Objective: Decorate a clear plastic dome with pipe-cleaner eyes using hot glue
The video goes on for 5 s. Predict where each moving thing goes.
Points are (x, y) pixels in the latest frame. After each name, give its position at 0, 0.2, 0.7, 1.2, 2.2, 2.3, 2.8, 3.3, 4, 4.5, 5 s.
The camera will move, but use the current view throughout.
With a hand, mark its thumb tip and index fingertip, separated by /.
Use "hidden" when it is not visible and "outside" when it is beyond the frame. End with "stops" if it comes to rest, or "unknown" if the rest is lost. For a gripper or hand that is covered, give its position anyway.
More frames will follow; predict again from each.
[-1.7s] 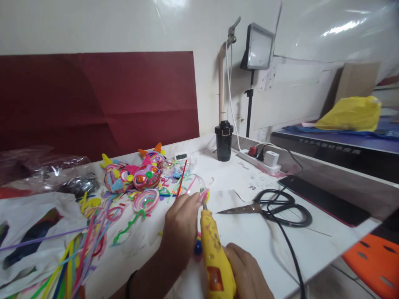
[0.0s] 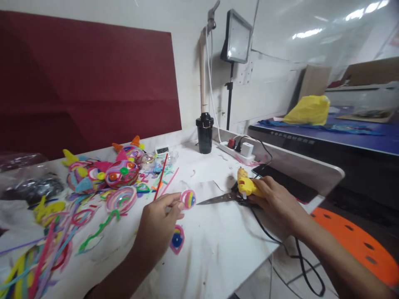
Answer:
yellow hot glue gun: (248, 185) (243, 184) (255, 191) stops
clear plastic dome with pipe-cleaner eye and green nose: (186, 198) (185, 198) (186, 198) (186, 201) (168, 189) (165, 189) (163, 189) (164, 192) stops
left hand: (181, 202)/(186, 198) (180, 203)/(187, 199) (182, 206)/(192, 209) (185, 208)/(194, 216) (165, 197)/(175, 192) (164, 196)/(172, 190) (167, 194)/(169, 190) (169, 196)/(171, 192) (171, 198)/(173, 196) stops
right hand: (250, 194)/(249, 186) (246, 192)/(245, 186) (215, 212)/(215, 212) (197, 208)/(199, 213) (177, 193)/(174, 196) (174, 191)/(171, 195) (172, 190)/(169, 193) (174, 191)/(171, 196) (174, 193)/(172, 198) stops

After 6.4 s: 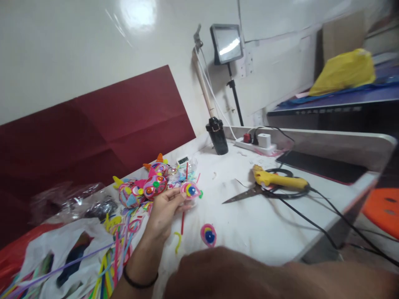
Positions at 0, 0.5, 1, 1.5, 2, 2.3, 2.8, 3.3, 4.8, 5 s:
left hand: (192, 194)/(189, 191) (189, 193)/(187, 190) (183, 192)/(185, 188) (178, 192)/(176, 187) (178, 192)/(177, 187) (175, 192)/(175, 187) (174, 194)/(177, 187) (174, 194)/(179, 188) (177, 192)/(180, 189) (177, 192)/(181, 189)

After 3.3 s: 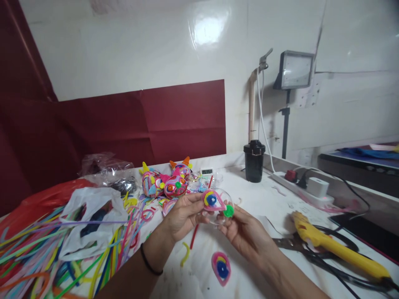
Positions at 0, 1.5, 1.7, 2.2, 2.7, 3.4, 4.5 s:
clear plastic dome with pipe-cleaner eye and green nose: (218, 207) (218, 208) (218, 208) (215, 204) (211, 200) (213, 201) (210, 197)
left hand: (207, 203)/(210, 199) (211, 203)/(211, 200) (211, 203)/(211, 200) (208, 200)/(206, 196) (205, 197)/(202, 195) (206, 198)/(204, 196) (203, 200)/(201, 193)

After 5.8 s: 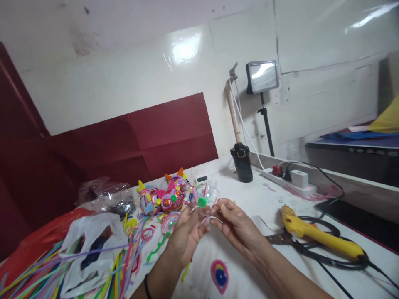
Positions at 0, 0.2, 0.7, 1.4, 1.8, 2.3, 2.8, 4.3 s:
clear plastic dome with pipe-cleaner eye and green nose: (203, 202) (202, 202) (200, 206) (187, 216) (185, 219) (186, 219) (185, 222) (194, 216)
pink teardrop pipe-cleaner eye with blue bead: (219, 276) (219, 276) (219, 276) (219, 276) (219, 278) (210, 246) (202, 226) (224, 208)
left hand: (200, 210)/(200, 204) (199, 206)/(199, 205) (200, 210)/(199, 210) (189, 219)/(186, 219) (198, 225)/(189, 218) (195, 228)/(184, 216) (194, 226)/(193, 220) (188, 215)/(189, 210)
right hand: (222, 205)/(218, 206) (221, 205)/(218, 207) (215, 211)/(211, 213) (217, 259)/(214, 249) (230, 286)/(223, 272) (209, 253)/(215, 243) (199, 227)/(208, 224) (220, 209)/(225, 208)

